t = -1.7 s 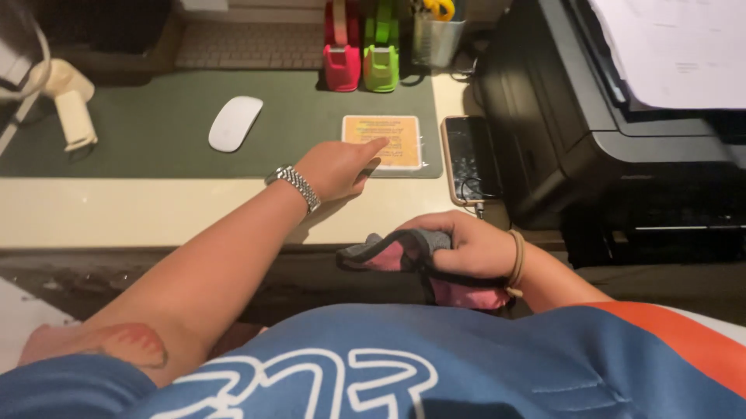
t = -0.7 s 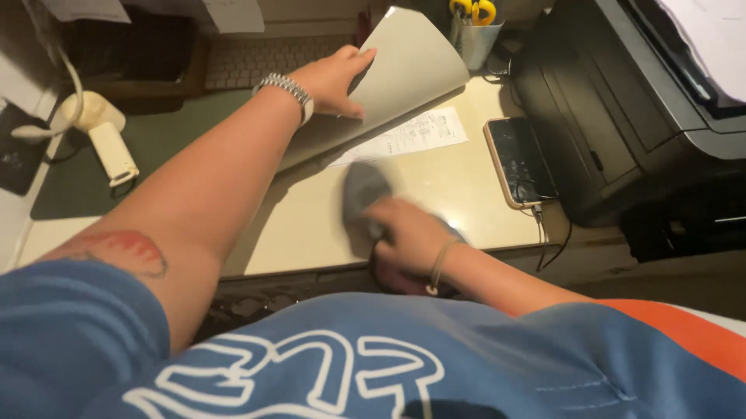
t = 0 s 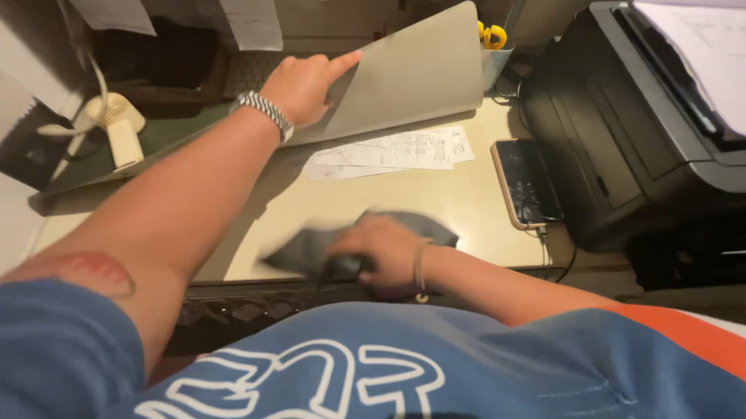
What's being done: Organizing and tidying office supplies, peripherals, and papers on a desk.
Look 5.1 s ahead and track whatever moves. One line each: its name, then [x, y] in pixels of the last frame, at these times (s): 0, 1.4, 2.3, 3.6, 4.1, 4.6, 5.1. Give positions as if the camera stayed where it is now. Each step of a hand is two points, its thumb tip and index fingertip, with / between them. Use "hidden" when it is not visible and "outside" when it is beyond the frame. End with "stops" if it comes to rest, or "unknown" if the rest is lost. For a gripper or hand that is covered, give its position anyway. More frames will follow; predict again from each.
green desk mat: [321, 116] [259, 150] [277, 132] [280, 109] [293, 108] [291, 101] [290, 88]
gray and pink cleaning cloth: [344, 250] [515, 192] [510, 203] [510, 203] [502, 189] [334, 218] [310, 188]
bunch of white paper receipts: [390, 151] hidden [409, 109] [403, 89] [353, 76] [335, 71] [340, 81]
left hand: [327, 102]/[358, 54] [413, 174]/[413, 164] [360, 130]/[371, 126] [345, 103]/[350, 102] [313, 91]/[313, 78] [311, 77]/[315, 62] [301, 71]/[303, 64]
right hand: [370, 271]/[335, 250] [432, 178]/[439, 160] [463, 88]/[448, 48] [464, 87]/[462, 61] [500, 169]/[492, 144] [340, 233]/[311, 211] [272, 205]/[245, 178]

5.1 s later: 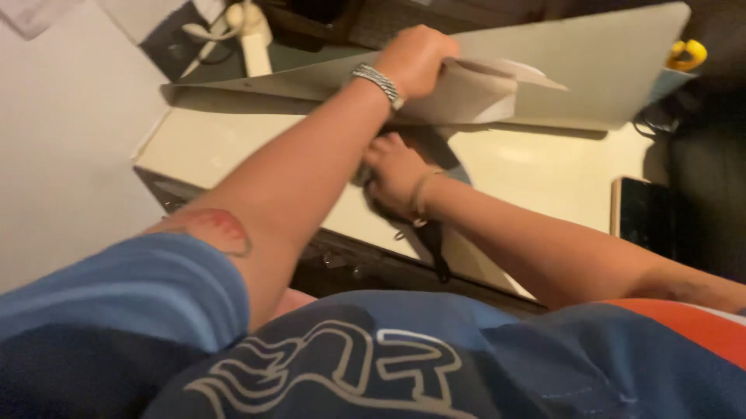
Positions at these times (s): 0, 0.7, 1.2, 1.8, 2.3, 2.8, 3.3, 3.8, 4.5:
green desk mat: [425, 81] [416, 87] [396, 83] [398, 115] [398, 144] stops
gray and pink cleaning cloth: [414, 186] [348, 210] [517, 205] [563, 257] [595, 295] stops
bunch of white paper receipts: [478, 87] [483, 87] [467, 83] [457, 202] [402, 120] [451, 175] [510, 175] [521, 185] [518, 181]
white computer mouse: [420, 103] [420, 103] [420, 103] [420, 103] [420, 103] [420, 103] [420, 103] [439, 55] outside
left hand: [440, 68]/[445, 61] [427, 72]/[432, 66] [423, 78]/[429, 67] [398, 169]/[420, 173] [387, 121]/[381, 122] [439, 155]/[443, 159] [402, 108]/[388, 68] [416, 91]/[401, 59] outside
right hand: [369, 189]/[353, 156] [297, 245]/[288, 247] [492, 206]/[462, 183] [538, 224]/[517, 198] [519, 140]/[502, 129] [475, 163]/[472, 149] [520, 158]/[519, 146] [539, 166]/[533, 157] [538, 162]/[528, 152]

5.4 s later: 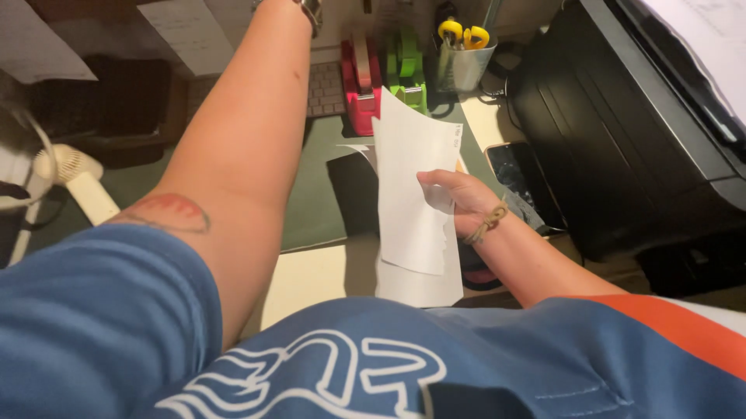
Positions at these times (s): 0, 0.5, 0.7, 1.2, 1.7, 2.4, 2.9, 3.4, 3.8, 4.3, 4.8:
green desk mat: [291, 192] [291, 192] [291, 192] [291, 192] [291, 192] [291, 192] [291, 192] [291, 192] [247, 160] [217, 142] [252, 116]
bunch of white paper receipts: [416, 196] [414, 202] [407, 200] [392, 200] [410, 197] [439, 210] [441, 209] [441, 171] [459, 175] [334, 210] [276, 204]
cream handheld fan: [79, 180] [79, 180] [79, 180] [52, 186] [252, 182] [386, 25] [374, 38] stops
right hand: [423, 175]/[414, 167] [424, 180]/[420, 167] [418, 175]/[411, 168] [407, 175]/[405, 172] [427, 172]/[421, 169] [464, 186]/[454, 178] [463, 187]/[446, 176] [457, 151]/[438, 132] [478, 160]/[457, 137] [381, 203]/[371, 184] [297, 182]/[268, 157]

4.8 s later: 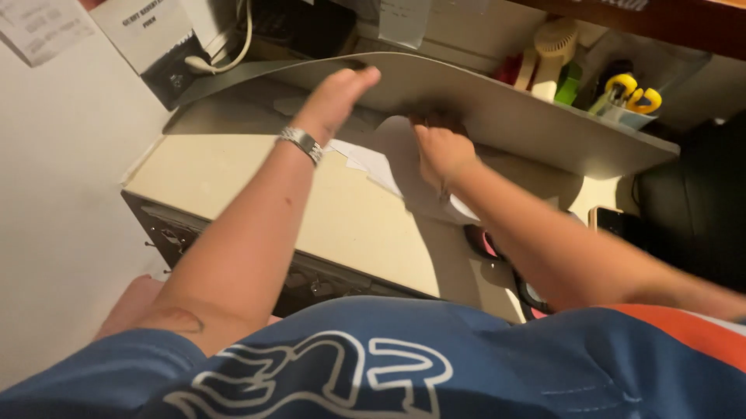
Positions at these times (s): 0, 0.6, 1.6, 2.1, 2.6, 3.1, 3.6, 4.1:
green desk mat: [408, 87] [404, 84] [416, 87] [421, 89] [420, 88] [423, 88] [415, 88] [418, 95]
bunch of white paper receipts: [396, 169] [390, 156] [382, 160] [383, 160] [388, 160] [385, 151] stops
left hand: [372, 72]/[366, 83] [362, 85]/[359, 73] [313, 142]/[282, 146] [322, 143]/[290, 135] [320, 139]/[295, 131] [317, 127]/[302, 139] [326, 130]/[308, 131] [352, 165]/[352, 156]
right hand: [425, 158]/[410, 127] [420, 202]/[410, 169] [395, 109]/[397, 76] [396, 107]/[400, 75] [397, 109]/[401, 77] [398, 110]/[402, 78] [397, 116]/[399, 83] [399, 120]/[398, 90]

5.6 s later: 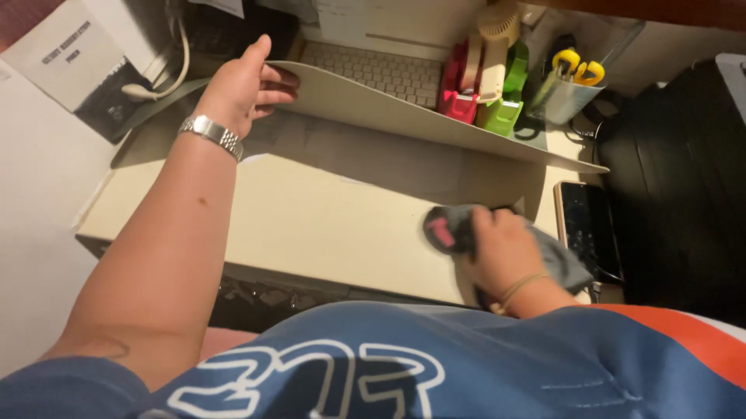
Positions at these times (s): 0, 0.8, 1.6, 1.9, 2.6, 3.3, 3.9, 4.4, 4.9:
green desk mat: [356, 105] [325, 119] [317, 113] [308, 111] [322, 116] [323, 121] [344, 136] [348, 112] [335, 122]
gray and pink cleaning cloth: [507, 247] [303, 285] [295, 252] stops
bunch of white paper receipts: [373, 163] [373, 163] [326, 164] [322, 158] [342, 155] [351, 156] [400, 186] [390, 171] [351, 167]
left hand: [265, 37]/[288, 78] [253, 72]/[271, 85] [253, 75]/[267, 80] [255, 80]/[266, 78] [259, 82]/[265, 80] [256, 73]/[266, 74] [387, 138]/[394, 147] [386, 91]/[398, 102] [290, 84]/[307, 101]
right hand: [467, 255]/[474, 220] [307, 262]/[279, 244] [375, 182]/[377, 171] [375, 178]/[383, 175] [391, 192]/[389, 168] [417, 187]/[430, 172] [418, 177]/[423, 158] [424, 195]/[441, 189] [401, 208]/[407, 181]

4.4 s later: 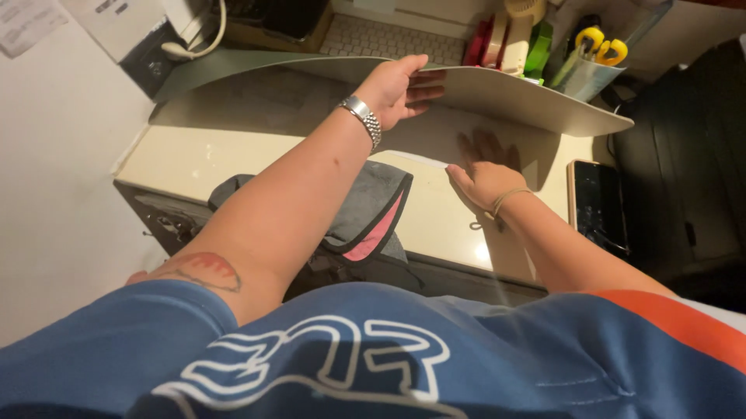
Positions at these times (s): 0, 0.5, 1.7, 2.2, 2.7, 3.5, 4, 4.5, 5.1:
green desk mat: [385, 76] [374, 80] [355, 124] [361, 119] [343, 108] [351, 113] stops
gray and pink cleaning cloth: [356, 212] [356, 212] [258, 154] [214, 143] [196, 155] [324, 171] [401, 102] [340, 233] [283, 140]
bunch of white paper receipts: [420, 142] [383, 131] hidden hidden hidden hidden hidden hidden hidden
left hand: [424, 57]/[435, 70] [330, 44]/[345, 63] [169, 48]/[209, 56] [170, 52]/[210, 60] [158, 45]/[202, 55] [205, 106]/[195, 106] [232, 114]/[206, 90] [226, 123]/[191, 103] [201, 123]/[196, 113]
right hand: [452, 167]/[469, 164] [429, 176]/[438, 150] [263, 178]/[238, 147] [231, 172]/[191, 139] [214, 178]/[177, 155] [342, 176]/[311, 146] [416, 115]/[406, 69] [371, 194]/[336, 173] [303, 161]/[287, 143]

